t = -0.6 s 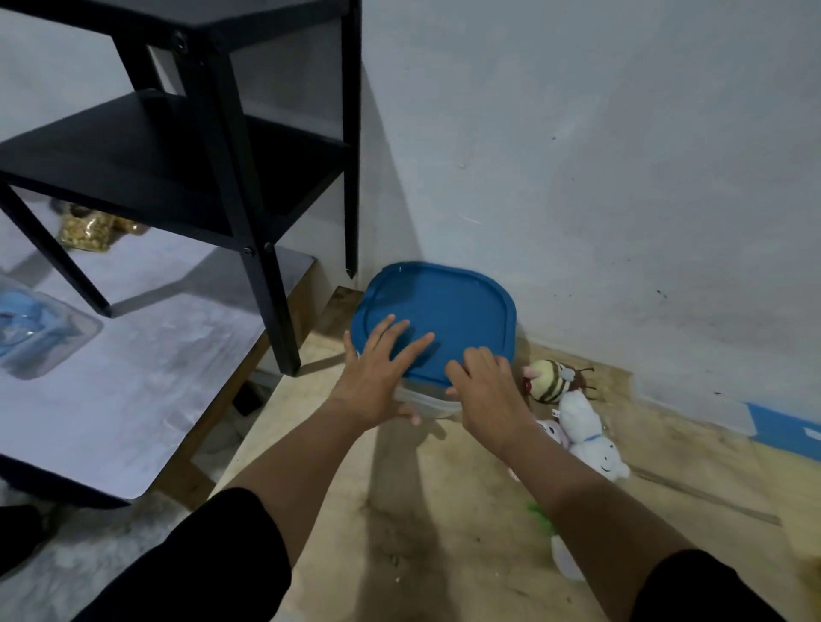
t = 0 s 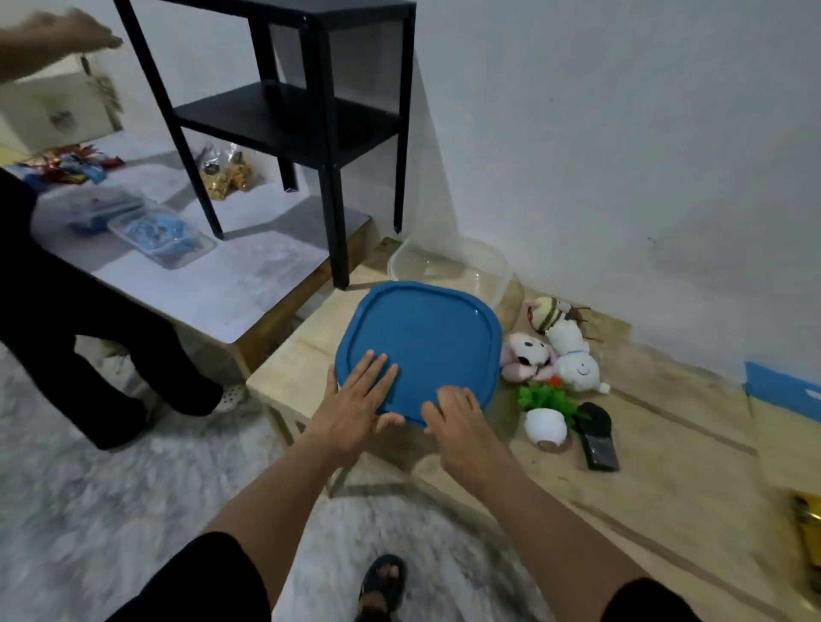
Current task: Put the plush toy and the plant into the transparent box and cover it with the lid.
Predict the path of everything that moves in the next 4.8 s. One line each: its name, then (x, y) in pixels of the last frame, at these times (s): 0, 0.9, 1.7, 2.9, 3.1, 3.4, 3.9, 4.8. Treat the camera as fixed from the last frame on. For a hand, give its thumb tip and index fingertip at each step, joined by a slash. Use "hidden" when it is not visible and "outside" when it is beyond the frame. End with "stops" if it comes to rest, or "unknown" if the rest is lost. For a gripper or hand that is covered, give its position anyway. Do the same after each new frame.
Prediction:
blue plastic lid: (419, 350) (420, 398) (424, 386) stops
bunch of small plush toys: (554, 349) (554, 349) (553, 343) (532, 258) (480, 238) (448, 269) stops
small plant in white pot: (546, 413) (546, 413) (546, 413) (546, 413) (546, 413) (546, 413) (546, 413) (559, 382)
flat black and grey item: (597, 436) (597, 436) (597, 436) (597, 436) (597, 436) (597, 436) (597, 436) (596, 379)
left hand: (403, 414)/(393, 359) (431, 390)/(431, 364) (532, 373)/(563, 300) (513, 271)/(523, 234) (461, 259)/(469, 205) (435, 285)/(441, 242) (512, 327)/(516, 276) (542, 406)/(564, 359)
right hand: (434, 425)/(434, 421) (438, 414)/(446, 418) (547, 345)/(571, 292) (528, 250)/(540, 225) (474, 237)/(489, 207) (452, 279)/(460, 230) (542, 332)/(564, 280) (584, 402)/(587, 352)

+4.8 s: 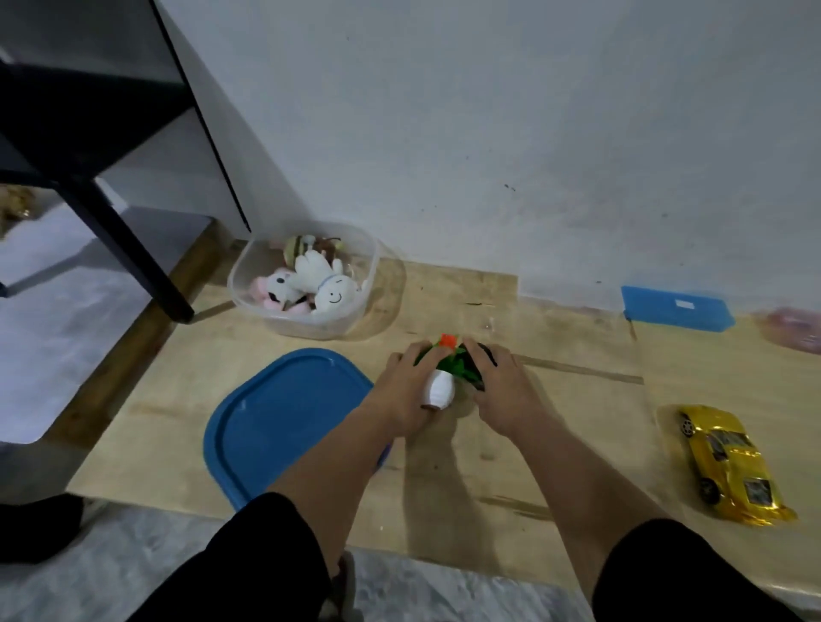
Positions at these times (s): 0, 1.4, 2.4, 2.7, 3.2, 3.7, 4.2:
blue plastic lid: (295, 427) (295, 427) (301, 458) (285, 411) (290, 297) (309, 270) (302, 267)
small plant in white pot: (445, 375) (277, 304) (260, 304) (260, 304) hidden hidden hidden
flat black and grey item: (480, 362) (299, 300) (307, 304) (307, 304) hidden hidden hidden
left hand: (433, 405)/(446, 346) (289, 319)/(286, 257) (287, 480)/(247, 406) (269, 440)/(221, 372) (276, 329)/(246, 268) (298, 286)/(277, 250) (302, 274)/(278, 235)
right hand: (475, 388)/(468, 332) (298, 313)/(309, 285) (318, 464)/(352, 397) (305, 418)/(338, 356) (309, 298)/(338, 252) (331, 263)/(352, 237) (326, 254)/(344, 220)

